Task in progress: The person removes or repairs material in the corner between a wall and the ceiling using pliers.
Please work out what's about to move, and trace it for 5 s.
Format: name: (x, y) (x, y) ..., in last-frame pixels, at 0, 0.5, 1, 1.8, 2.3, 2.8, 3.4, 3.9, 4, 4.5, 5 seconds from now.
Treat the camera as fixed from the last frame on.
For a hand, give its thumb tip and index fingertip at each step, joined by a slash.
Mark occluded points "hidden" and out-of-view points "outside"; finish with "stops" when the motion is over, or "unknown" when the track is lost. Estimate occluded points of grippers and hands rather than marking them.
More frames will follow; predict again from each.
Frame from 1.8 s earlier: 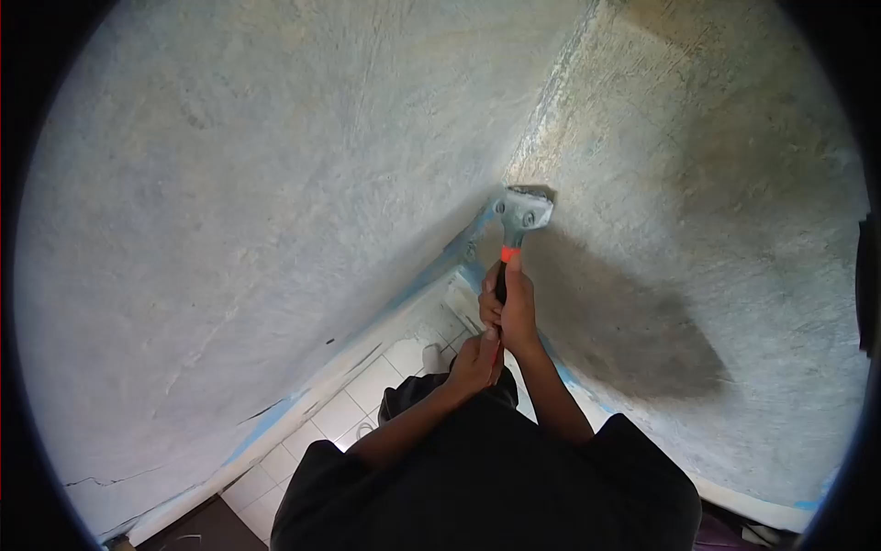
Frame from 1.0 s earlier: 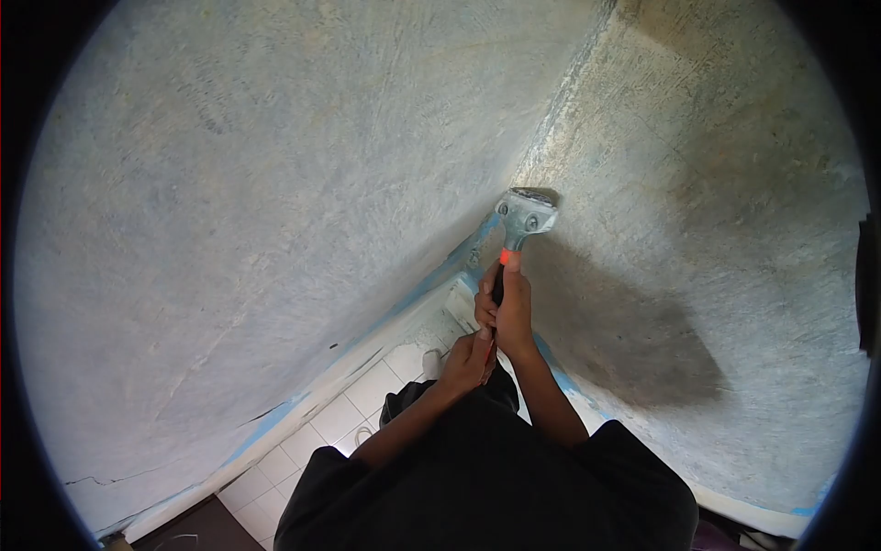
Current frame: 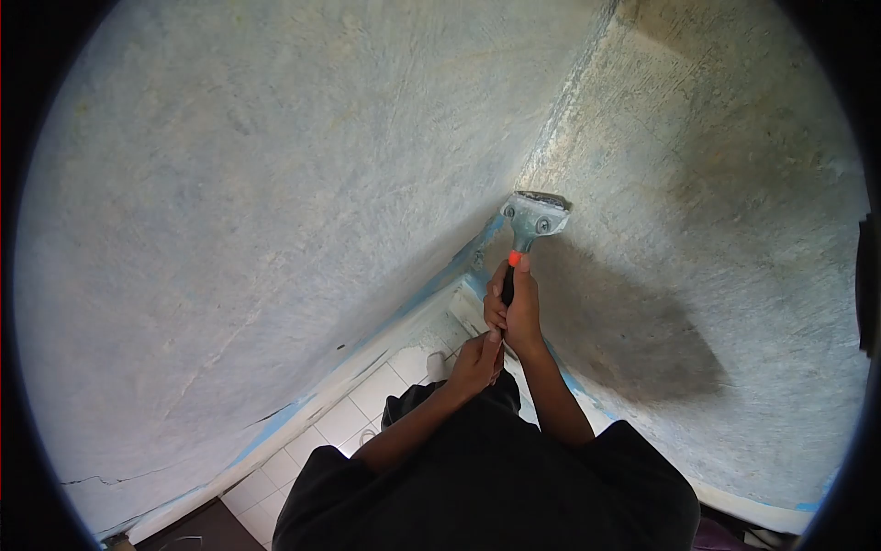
right hand: (529, 253)/(500, 289) (534, 249)/(503, 286) (531, 252)/(499, 290) (526, 270)/(502, 306) stops

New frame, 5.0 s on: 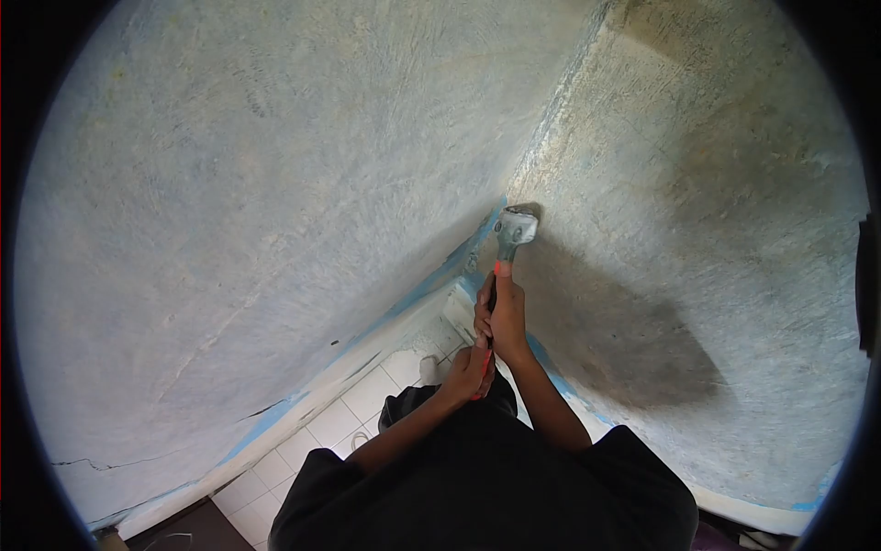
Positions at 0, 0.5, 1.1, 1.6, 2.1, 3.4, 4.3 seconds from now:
left hand: (480, 337)/(489, 372) (483, 336)/(491, 371) (482, 335)/(488, 370) (481, 333)/(486, 366) (477, 333)/(482, 364) stops

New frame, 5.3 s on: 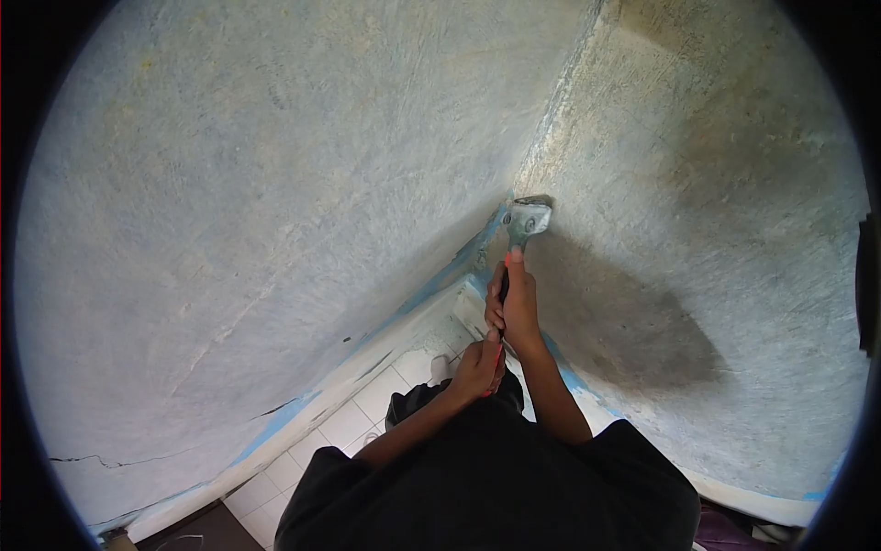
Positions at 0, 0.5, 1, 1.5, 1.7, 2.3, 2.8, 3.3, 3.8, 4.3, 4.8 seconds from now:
left hand: (491, 331)/(496, 367) (494, 330)/(499, 368) (502, 329)/(509, 367) (506, 331)/(516, 368) (503, 327)/(514, 365) (502, 329)/(512, 367) (498, 327)/(507, 362) (497, 327)/(507, 365) (498, 330)/(506, 368) (501, 335)/(515, 368) (502, 336)/(512, 372)

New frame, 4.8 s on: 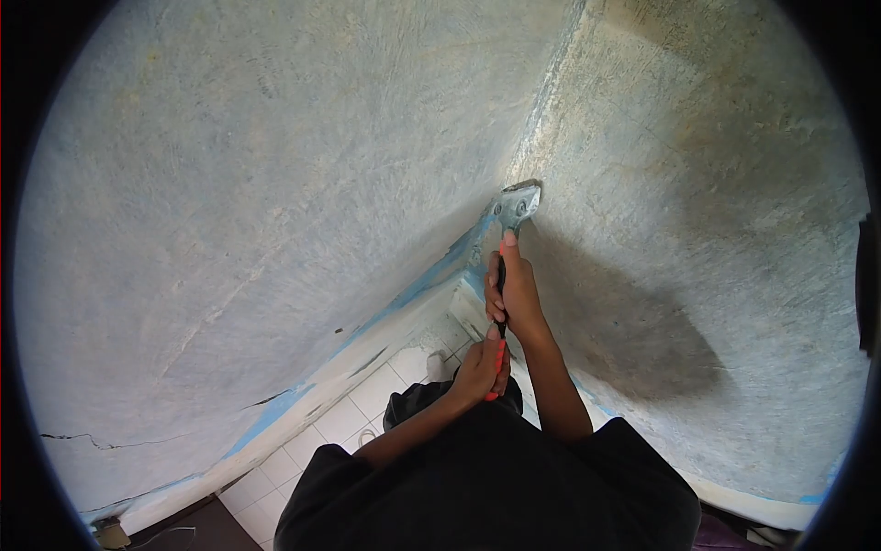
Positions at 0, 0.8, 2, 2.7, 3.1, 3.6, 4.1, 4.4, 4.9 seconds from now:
left hand: (493, 330)/(503, 366) (494, 324)/(502, 364) (491, 320)/(497, 355) (488, 324)/(493, 354) (478, 326)/(491, 349) (494, 333)/(504, 364) (498, 331)/(500, 355) (523, 346)/(512, 357) (513, 342)/(505, 354)
right hand: (514, 235)/(502, 285) (517, 231)/(504, 281) (521, 223)/(502, 275) (514, 235)/(496, 283) (515, 238)/(491, 276) (521, 250)/(495, 274) stops

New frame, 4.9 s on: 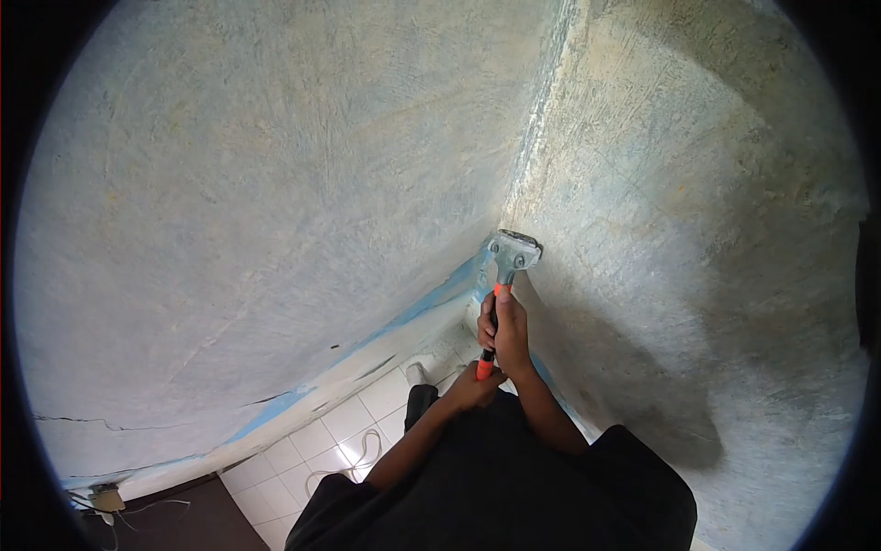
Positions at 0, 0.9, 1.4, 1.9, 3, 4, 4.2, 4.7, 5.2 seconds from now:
metal scraper with orange and black handle: (497, 299) (496, 297) (495, 301) (491, 311) (487, 322) (482, 316) stops
left hand: (505, 372)/(497, 382) (509, 375)/(499, 388) (508, 380)/(499, 388) (500, 385)/(494, 390) (484, 376)/(476, 383) (484, 372)/(480, 377) (487, 375)/(484, 380) (489, 371)/(487, 374) (485, 366)/(481, 373)
right hand: (507, 288)/(488, 309) (506, 286)/(488, 312) (502, 291)/(489, 317) (494, 301)/(485, 325) (471, 314)/(475, 334) (468, 309)/(473, 327) stops

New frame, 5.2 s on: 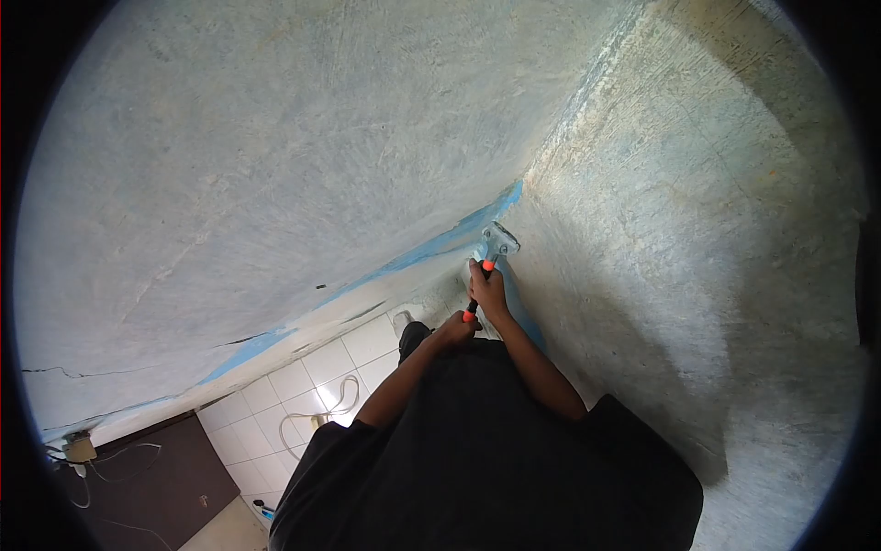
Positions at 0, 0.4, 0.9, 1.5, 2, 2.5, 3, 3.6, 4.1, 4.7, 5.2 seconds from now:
left hand: (479, 325)/(473, 332) (482, 323)/(475, 329) (480, 325)/(473, 331) (479, 326)/(472, 332) (474, 322)/(465, 326) (466, 326)/(457, 331) stops

